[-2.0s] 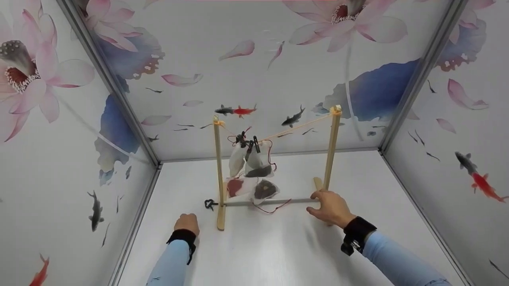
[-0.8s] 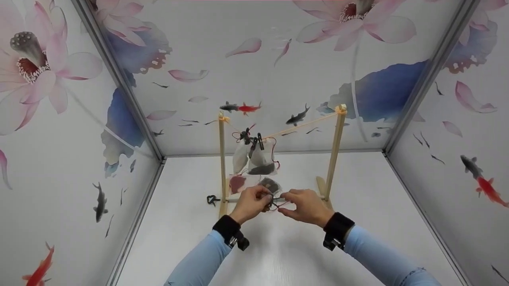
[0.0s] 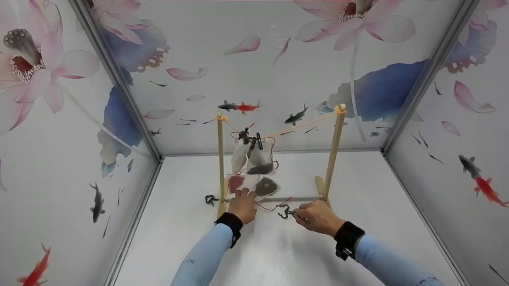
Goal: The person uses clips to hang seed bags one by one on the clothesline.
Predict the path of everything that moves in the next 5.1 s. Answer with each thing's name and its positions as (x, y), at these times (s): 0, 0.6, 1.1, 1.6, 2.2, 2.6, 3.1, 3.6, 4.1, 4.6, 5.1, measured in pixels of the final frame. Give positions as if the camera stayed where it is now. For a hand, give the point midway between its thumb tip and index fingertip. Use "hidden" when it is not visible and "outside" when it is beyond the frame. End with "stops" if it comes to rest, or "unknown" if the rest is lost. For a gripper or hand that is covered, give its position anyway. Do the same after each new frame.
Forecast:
dark green plastic clip: (286, 212) (294, 216) (294, 213) (304, 180) (310, 129) (298, 129) (283, 135) (282, 138) (283, 142) stops
mesh bag of dark brown seeds: (266, 187) (266, 187) (267, 182) (278, 190) (276, 161) (276, 159) (275, 157) (276, 157) (282, 160) stops
left hand: (259, 201) (264, 210) (271, 183) (284, 182) (282, 143) (275, 137) (279, 135) (279, 137) (269, 140) (223, 147) (191, 169)
right hand: (301, 216) (307, 220) (306, 217) (316, 187) (326, 140) (314, 133) (299, 137) (294, 142) (302, 145) (330, 151) (356, 167)

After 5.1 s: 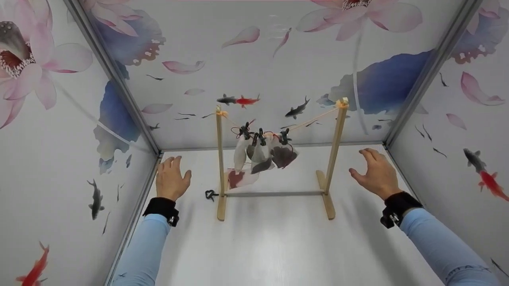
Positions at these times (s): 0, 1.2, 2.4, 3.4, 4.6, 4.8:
dark green plastic clip: (211, 195) hidden hidden (273, 201) (296, 208) (299, 210)
left hand: (190, 165) (211, 211) (220, 217) (277, 197) (261, 193) (260, 196)
right hand: (358, 162) (352, 181) (343, 189) (294, 206) (305, 214) (309, 216)

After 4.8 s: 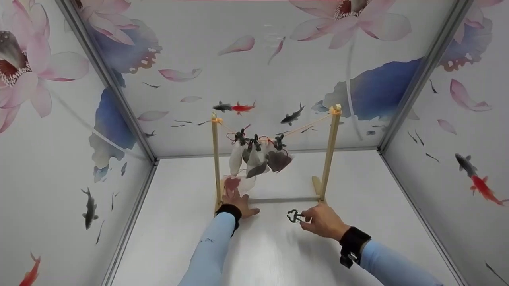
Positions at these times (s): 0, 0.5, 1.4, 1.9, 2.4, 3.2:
mesh bag of red seeds: (233, 185) (233, 185) (244, 184) (265, 190) (266, 190) hidden
left hand: (256, 202) (259, 200) (267, 194) (276, 208) (266, 201) unknown

